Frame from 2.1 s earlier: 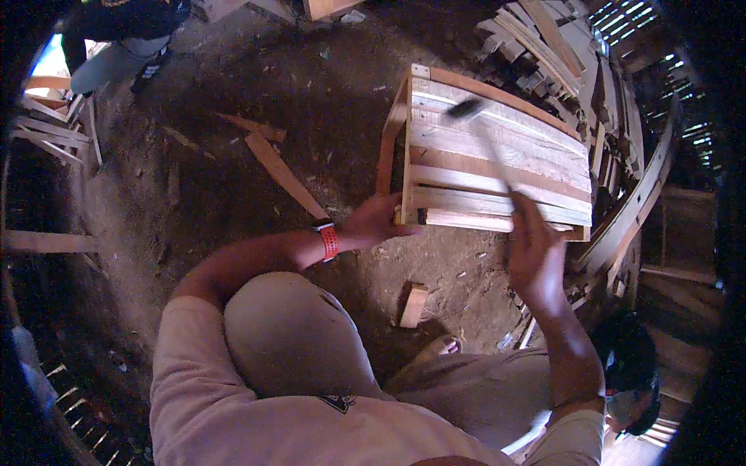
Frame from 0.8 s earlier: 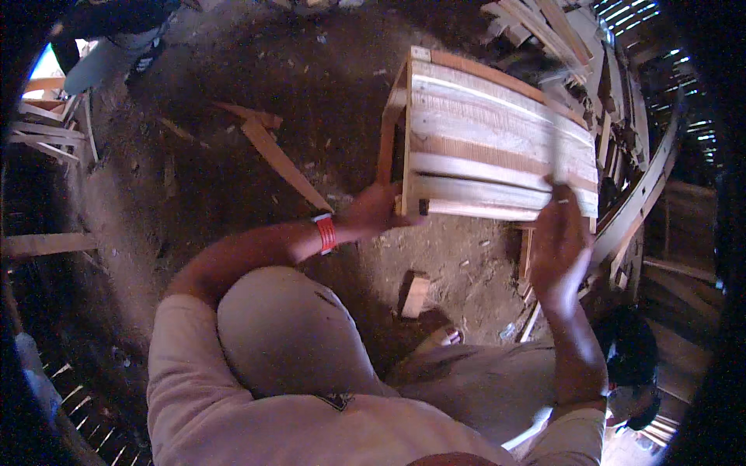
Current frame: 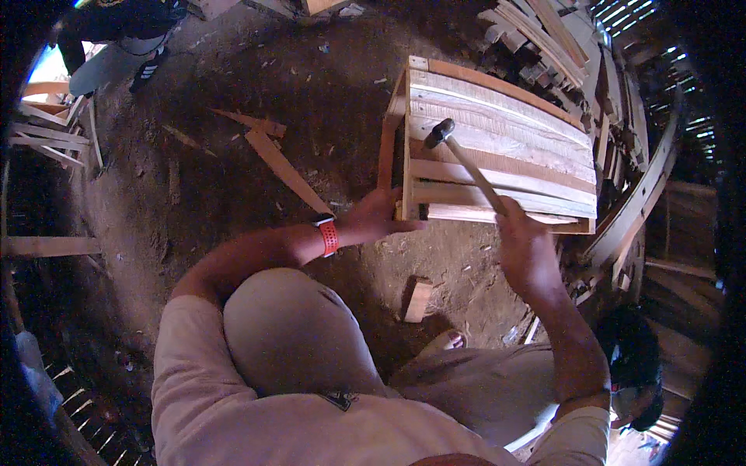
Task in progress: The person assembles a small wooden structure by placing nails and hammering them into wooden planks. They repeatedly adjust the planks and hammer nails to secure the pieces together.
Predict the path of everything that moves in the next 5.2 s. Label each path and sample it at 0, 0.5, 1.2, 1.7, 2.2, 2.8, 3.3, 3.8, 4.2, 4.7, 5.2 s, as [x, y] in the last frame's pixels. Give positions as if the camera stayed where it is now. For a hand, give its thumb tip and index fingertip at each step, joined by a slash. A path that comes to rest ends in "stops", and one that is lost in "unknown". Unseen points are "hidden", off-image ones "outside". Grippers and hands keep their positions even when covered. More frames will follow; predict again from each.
hammer with wooden handle: [466, 163] [504, 143] [461, 168] [499, 133] [506, 128] [652, 216] [507, 291] [492, 298] stops
left hand: [422, 229]/[420, 196] [420, 231]/[417, 196] [421, 228]/[419, 196] [421, 228]/[419, 193] [419, 228]/[417, 199] [409, 231]/[412, 195] [384, 217]/[384, 164] [450, 260]/[451, 234] [445, 281]/[436, 252] [446, 279]/[436, 249] [465, 277]/[455, 248]
right hand: [507, 221]/[506, 201] [515, 221]/[514, 204] [501, 220]/[497, 198] [522, 207]/[522, 184] [520, 214]/[521, 185] [638, 257]/[635, 249] [489, 318]/[492, 317] [548, 207]/[548, 207] [528, 205]/[527, 205] [533, 205]/[534, 204] [552, 215]/[553, 214]

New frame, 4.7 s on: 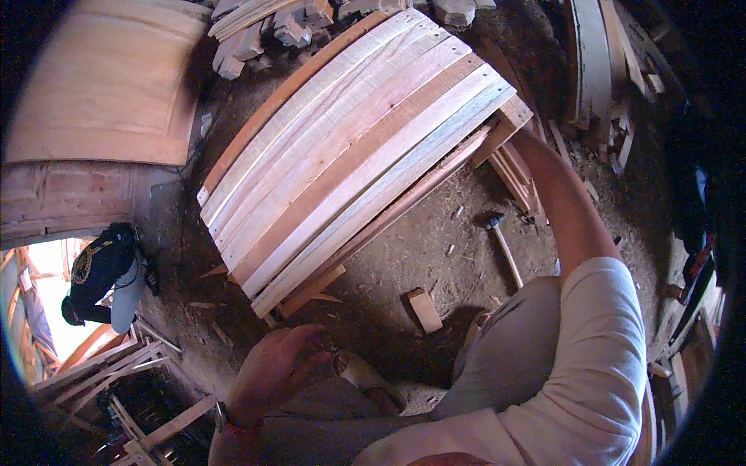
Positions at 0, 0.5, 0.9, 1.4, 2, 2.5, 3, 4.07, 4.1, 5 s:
small metal nail: hidden hidden hidden [274, 222] [253, 278] [247, 271] [241, 264] [247, 263] [245, 264] hidden
left hand: [327, 357]/[317, 329] [320, 361]/[311, 332] [225, 326]/[224, 310] [258, 292]/[257, 289] [266, 286]/[264, 283] [245, 281]/[235, 264] [248, 279]/[235, 255] [252, 280]/[251, 250] [250, 280]/[249, 251] [233, 271]/[235, 265]
right hand: [492, 105]/[494, 102] [515, 99]/[517, 95] [553, 63]/[557, 63] [285, 214]/[273, 211] [267, 269]/[252, 269] [273, 266]/[252, 265] [265, 260]/[252, 258] [310, 217]/[297, 205] [313, 217]/[300, 204] [545, 90]/[541, 91]

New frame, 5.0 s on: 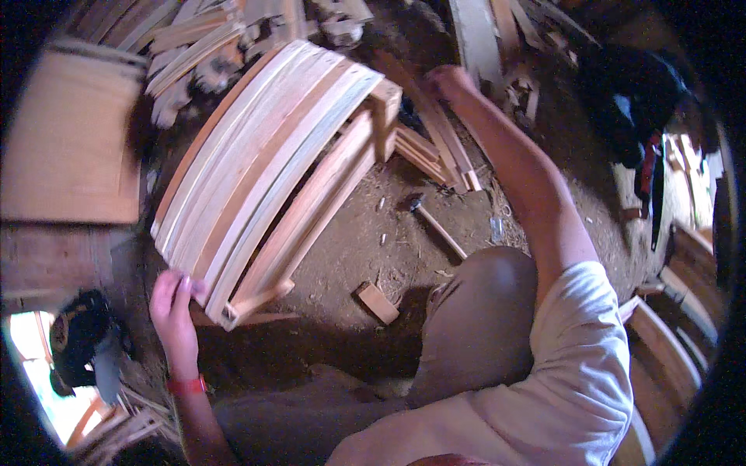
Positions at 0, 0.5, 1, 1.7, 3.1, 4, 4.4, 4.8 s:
small metal nail: hidden hidden hidden hidden [193, 300] [164, 309] [199, 292] [202, 287]
small metal nail: hidden hidden hidden [359, 40] [205, 291] hidden hidden hidden
left hand: [185, 278]/[186, 275] [181, 308]/[180, 305] [177, 319]/[176, 317] [198, 281]/[200, 273] [185, 295]/[196, 290] [154, 306]/[158, 305] [191, 296]/[193, 289] [199, 285]/[201, 278]
right hand: [434, 74]/[432, 76] [394, 114]/[391, 113] [394, 107]/[395, 106] [377, 40]/[372, 42] [211, 291]/[219, 291] [458, 223]/[471, 212] [464, 237]/[470, 233] [463, 231]/[466, 224]

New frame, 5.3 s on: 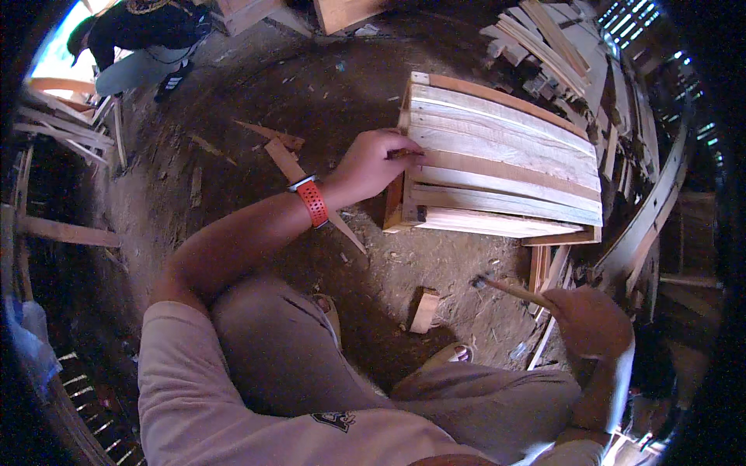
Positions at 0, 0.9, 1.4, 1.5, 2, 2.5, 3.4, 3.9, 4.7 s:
hammer with wooden handle: [515, 292] [522, 180] [481, 183] [484, 176] [479, 176] [515, 151] [518, 143] [482, 174] [489, 156]
left hand: [419, 161]/[420, 155] [418, 161]/[416, 157] [416, 169]/[416, 164] [415, 170]/[414, 164] [416, 170]/[414, 166] [415, 172]/[414, 165] [421, 171]/[417, 165] [420, 175]/[416, 169] [409, 237]/[395, 225]
right hand: [555, 312]/[553, 306] [532, 222]/[534, 210] [510, 231]/[508, 205] [512, 229]/[511, 201] [516, 225]/[516, 199] [527, 224]/[528, 196] [528, 225]/[527, 197] [522, 226]/[519, 199] [533, 232]/[530, 203]

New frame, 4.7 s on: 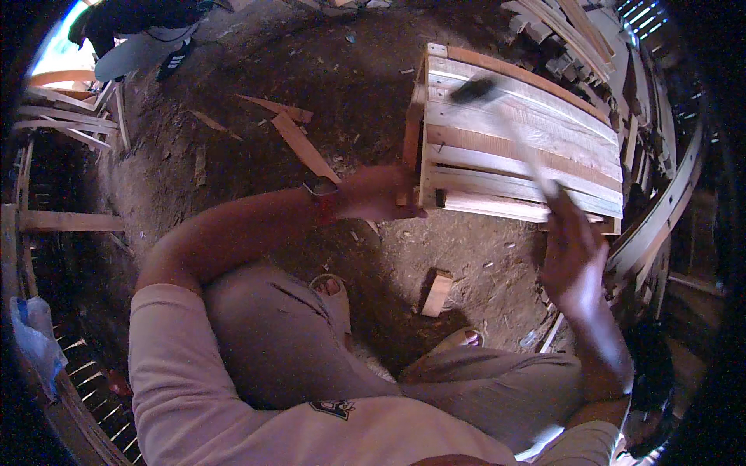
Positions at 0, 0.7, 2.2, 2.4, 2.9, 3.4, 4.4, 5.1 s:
hammer with wooden handle: [513, 134] [489, 163] [511, 152] [563, 125] [485, 170] [574, 144] [488, 174] [525, 170]
right hand: [554, 220]/[553, 188] [544, 226]/[537, 193] [550, 227]/[549, 192] [561, 221]/[560, 189] [538, 227]/[532, 204] [555, 227]/[550, 192] [544, 229]/[544, 200] [541, 239]/[543, 224]

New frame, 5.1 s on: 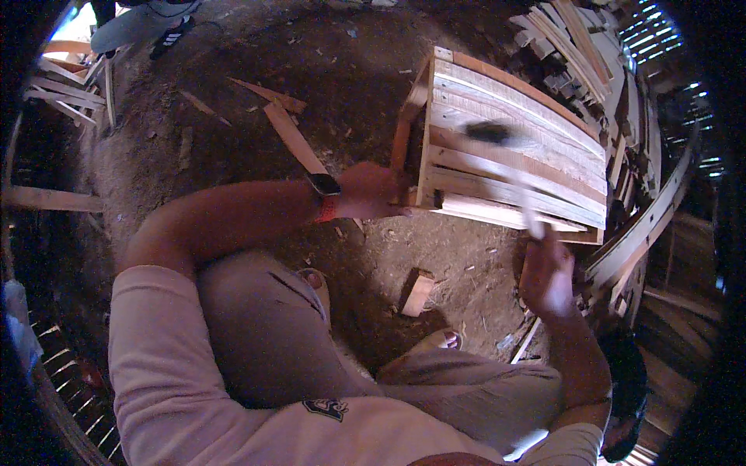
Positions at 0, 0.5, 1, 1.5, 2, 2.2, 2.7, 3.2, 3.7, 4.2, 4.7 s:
hammer with wooden handle: [519, 177] [575, 157] [486, 177] [502, 162] [525, 149] [470, 189] [519, 151] [480, 160] [471, 152] [458, 154] [456, 155]
left hand: [408, 213]/[395, 195] [407, 208]/[390, 199] [405, 210]/[393, 198] [403, 209]/[393, 198] [403, 208]/[389, 200] [406, 207]/[393, 198] [399, 209]/[400, 189] [363, 154]/[371, 144] [399, 142]/[403, 139] [418, 161]/[418, 155] [412, 164]/[413, 158]
right hand: [530, 243]/[532, 229] [540, 242]/[546, 226] [531, 243]/[535, 236] [523, 234]/[527, 232] [528, 243]/[530, 230] [510, 242]/[514, 239] [530, 232]/[535, 231] [492, 209]/[507, 185] [486, 200]/[500, 171] [480, 203]/[498, 173] [478, 206]/[501, 174]

